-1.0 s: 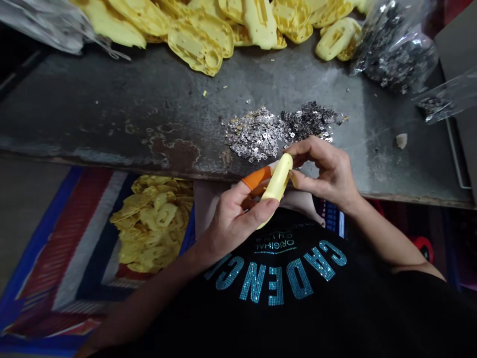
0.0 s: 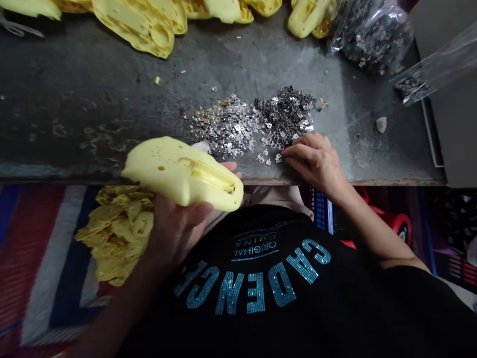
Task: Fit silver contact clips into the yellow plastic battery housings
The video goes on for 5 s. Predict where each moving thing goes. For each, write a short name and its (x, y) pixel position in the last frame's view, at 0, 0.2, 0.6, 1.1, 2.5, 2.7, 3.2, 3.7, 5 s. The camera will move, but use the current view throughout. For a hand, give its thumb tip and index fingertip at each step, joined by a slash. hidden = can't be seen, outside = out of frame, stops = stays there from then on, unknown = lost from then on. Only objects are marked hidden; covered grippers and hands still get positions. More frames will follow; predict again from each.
yellow plastic battery housing: (183, 175) (207, 169) (237, 179) (243, 189) (252, 187) (252, 187) (247, 186) (251, 189) (258, 190)
silver contact clip: hidden hidden (268, 162) (247, 167) (250, 167) (250, 167) (247, 166) (248, 174) hidden
left hand: (212, 196)/(210, 149) (208, 185)/(229, 158) (213, 180)/(253, 167) (213, 182)/(260, 174) (220, 178)/(265, 165) (224, 179)/(262, 163) (220, 178)/(262, 172) (222, 181)/(265, 166) (252, 206)/(244, 175)
right hand: (286, 158)/(281, 158) (279, 157)/(276, 160) (274, 164)/(276, 167) (258, 168)/(247, 173) (254, 170)/(257, 170) (254, 170)/(257, 171) (263, 168)/(248, 169) (268, 181)/(251, 172) (265, 189)/(264, 152)

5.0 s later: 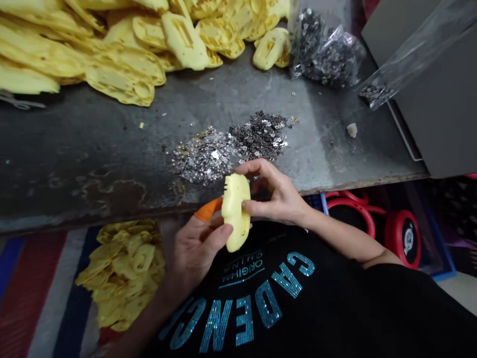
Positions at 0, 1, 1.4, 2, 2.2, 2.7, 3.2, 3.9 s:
yellow plastic battery housing: (236, 211) (205, 195) (208, 184) (216, 188) (228, 192) (223, 204) (228, 209) (224, 206)
silver contact clip: hidden hidden hidden (287, 136) (267, 159) (235, 189) (229, 190) (229, 190)
left hand: (233, 228)/(226, 198) (200, 201)/(208, 177) (200, 191)/(213, 173) (198, 191)/(225, 176) (206, 190)/(238, 179) (194, 204)/(236, 188) (194, 201)/(241, 188) (192, 197)/(240, 191)
right hand: (238, 210)/(236, 176) (280, 143)/(275, 140) (302, 131)/(297, 134) (289, 138)/(287, 139) (269, 165)/(268, 161) (242, 192)/(240, 191) (236, 198)/(236, 197) (240, 191)/(235, 193)

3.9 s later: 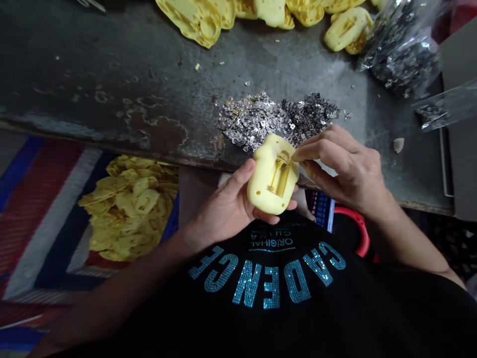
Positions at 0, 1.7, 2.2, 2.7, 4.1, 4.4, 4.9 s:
yellow plastic battery housing: (189, 19) (175, 103) (268, 171) (253, 174) (277, 180) (268, 184) (270, 186)
silver contact clip: hidden hidden hidden (339, 113) (303, 146) (283, 148) (286, 153)
right hand: (299, 165)/(290, 166) (200, 105)/(196, 113) (297, 191)/(279, 186) (343, 118)/(337, 118) (312, 156)/(307, 154) (293, 157)/(288, 158) (298, 162)/(286, 159)

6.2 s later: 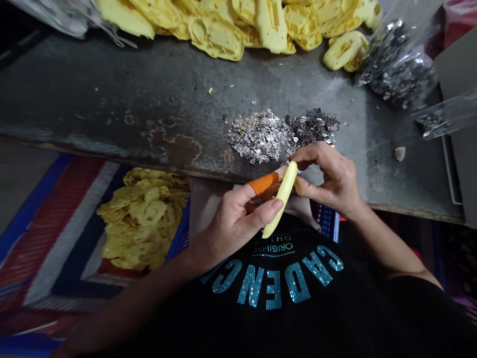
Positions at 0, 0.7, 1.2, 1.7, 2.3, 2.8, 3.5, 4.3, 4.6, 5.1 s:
yellow plastic battery housing: (280, 199) (236, 230) (237, 172) (261, 183) (265, 199) (269, 199) (269, 200) (270, 194) (272, 196) (279, 187)
silver contact clip: hidden hidden hidden (299, 170) (278, 183) (282, 180) (276, 182) hidden hidden hidden
right hand: (291, 179)/(290, 166) (258, 218)/(255, 200) (297, 172)/(295, 171) (303, 169)/(305, 173) (283, 183)/(282, 185) (280, 196)/(286, 181) (279, 179)/(279, 175) (279, 187)/(273, 169) (274, 193)/(275, 166) (283, 185)/(286, 158)

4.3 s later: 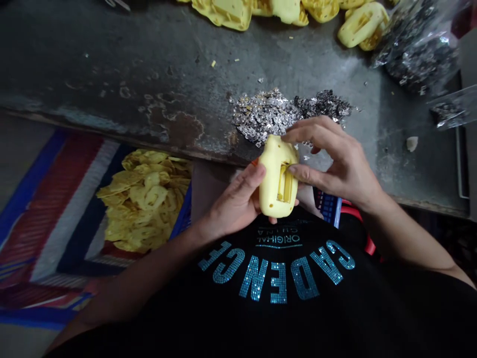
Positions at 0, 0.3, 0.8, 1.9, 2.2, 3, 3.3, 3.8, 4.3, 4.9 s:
yellow plastic battery housing: (278, 177) (279, 179) (287, 171) (273, 151) (279, 159) (287, 176) (289, 177) (287, 169) (263, 168) (201, 142)
silver contact clip: hidden hidden hidden (327, 158) (325, 153) (300, 160) (300, 161) (299, 162) hidden hidden
left hand: (266, 159)/(287, 156) (272, 177)/(276, 160) (281, 183)/(276, 172) (269, 144)/(278, 143) (280, 152)/(284, 146) (271, 154)/(299, 166) (276, 155)/(302, 168) (282, 165)/(286, 156) (263, 191)/(255, 158) (203, 164)/(195, 142)
right hand: (289, 169)/(283, 150) (282, 176)/(284, 147) (291, 169)/(296, 140) (333, 163)/(329, 163) (329, 158)/(325, 157) (305, 168)/(303, 166) (308, 171)/(297, 167) (302, 167)/(302, 147) (259, 167)/(270, 129) (204, 138)/(186, 94)

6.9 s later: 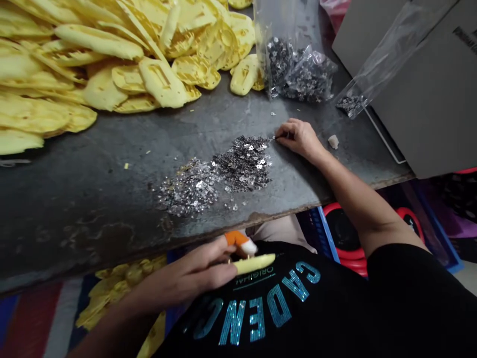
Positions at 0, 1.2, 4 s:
yellow plastic battery housing: hidden (226, 251) (177, 258)
silver contact clip: (274, 137) (231, 222) (218, 258)
right hand: (279, 140)/(276, 141) (242, 222)/(231, 228) (230, 256)/(228, 237)

